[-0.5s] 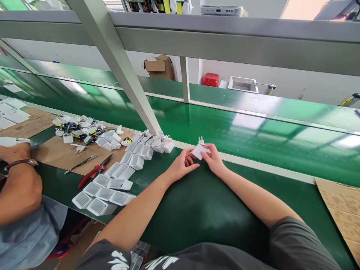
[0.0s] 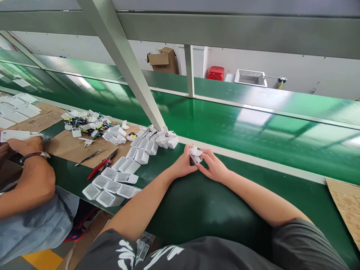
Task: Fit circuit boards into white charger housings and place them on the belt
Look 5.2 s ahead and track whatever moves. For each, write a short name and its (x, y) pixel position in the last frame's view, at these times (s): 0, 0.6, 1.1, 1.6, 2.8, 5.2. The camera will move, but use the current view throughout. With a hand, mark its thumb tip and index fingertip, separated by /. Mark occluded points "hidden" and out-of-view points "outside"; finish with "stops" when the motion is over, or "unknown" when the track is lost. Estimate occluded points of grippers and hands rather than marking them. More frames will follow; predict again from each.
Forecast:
red-handled pliers: (103, 164) (103, 164) (103, 164) (103, 164) (103, 164) (87, 173)
right hand: (199, 167)/(195, 156) (199, 168)/(196, 153) (200, 165)/(197, 152) (200, 166)/(193, 159) (202, 155)/(196, 158) (97, 174)/(84, 174)

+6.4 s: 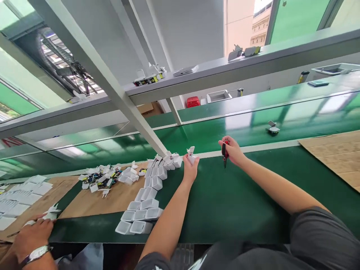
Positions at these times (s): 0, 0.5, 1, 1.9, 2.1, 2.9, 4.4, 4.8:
white charger housing: (191, 159) (192, 159) (194, 161) (206, 168) (206, 168) (188, 162) (195, 160) (196, 161)
circuit board with white plug cap: (191, 151) (192, 152) (193, 154) (201, 159) (201, 159) (185, 157) (195, 156) (198, 157)
red-handled pliers: (224, 153) (227, 153) (222, 160) (219, 160) (218, 160) (213, 169) (218, 161) (215, 164)
left hand: (197, 157)/(190, 155) (198, 158)/(191, 155) (203, 160)/(197, 158) (216, 166)/(208, 162) (217, 166)/(208, 162) (196, 158)/(192, 160) (203, 161)/(195, 155) (200, 162)/(196, 156)
right hand: (219, 141)/(223, 142) (219, 143)/(226, 147) (213, 154)/(222, 157) (211, 151)/(218, 148) (212, 156)/(215, 154) (214, 170)/(208, 171) (219, 168)/(224, 164) (216, 166)/(219, 167)

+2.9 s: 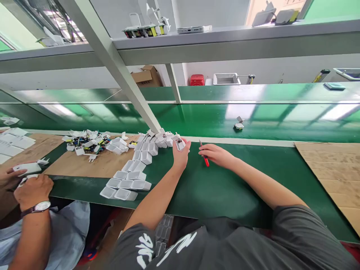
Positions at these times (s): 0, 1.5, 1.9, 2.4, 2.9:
white charger housing: (180, 144) (187, 143) (189, 145) (191, 146) (192, 147)
circuit board with white plug cap: (177, 138) (188, 139) (191, 140) (194, 144) (195, 145)
red-handled pliers: (204, 155) (209, 149) (206, 151) (204, 154) (204, 154)
left hand: (189, 142)/(185, 143) (195, 145)/(188, 139) (193, 146)/(190, 139) (193, 149)/(194, 142) (192, 150)/(194, 142)
right hand: (205, 156)/(199, 156) (211, 155)/(215, 152) (208, 153)/(211, 154) (205, 157)/(208, 156) (206, 160)/(208, 157)

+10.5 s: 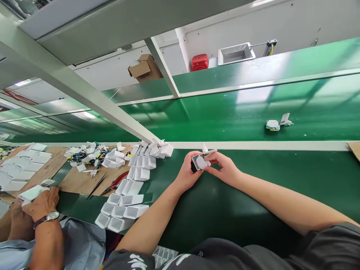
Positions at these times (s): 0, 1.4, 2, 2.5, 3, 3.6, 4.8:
right hand: (205, 170)/(206, 163) (206, 174)/(200, 167) (206, 173)/(201, 166) (206, 174)/(202, 167) (206, 173)/(201, 167) (206, 173)/(202, 168) (206, 172)/(198, 165)

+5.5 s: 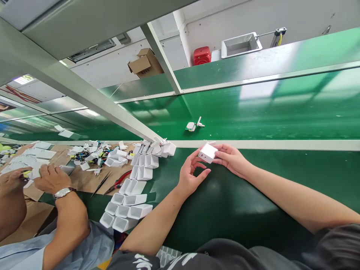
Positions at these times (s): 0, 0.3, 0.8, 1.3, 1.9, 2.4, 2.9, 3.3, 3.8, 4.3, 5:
white charger housing: (208, 153) (209, 157) (208, 157) (209, 158) (204, 160) (204, 163) (201, 164) (202, 167) (203, 169) (201, 168) (204, 161)
circuit board with white plug cap: hidden hidden hidden (205, 145) (205, 152) (205, 158) hidden hidden hidden hidden (207, 153)
left hand: (209, 172)/(199, 150) (207, 171)/(203, 152) (206, 169)/(201, 149) (201, 168)/(205, 157) (202, 164)/(199, 156) (206, 167)/(202, 157) (203, 166)/(201, 161) (207, 170)/(201, 161) (208, 172)/(201, 160) (188, 164)/(198, 159) (180, 153)/(190, 150)
right hand: (215, 153)/(212, 151) (216, 157)/(213, 153) (214, 160)/(210, 155) (214, 156)/(213, 151) (212, 168)/(204, 168) (212, 169)/(205, 166) (211, 171)/(203, 170) (211, 174)/(204, 173) (211, 175)/(204, 175) (210, 174)/(202, 171) (216, 166)/(209, 165)

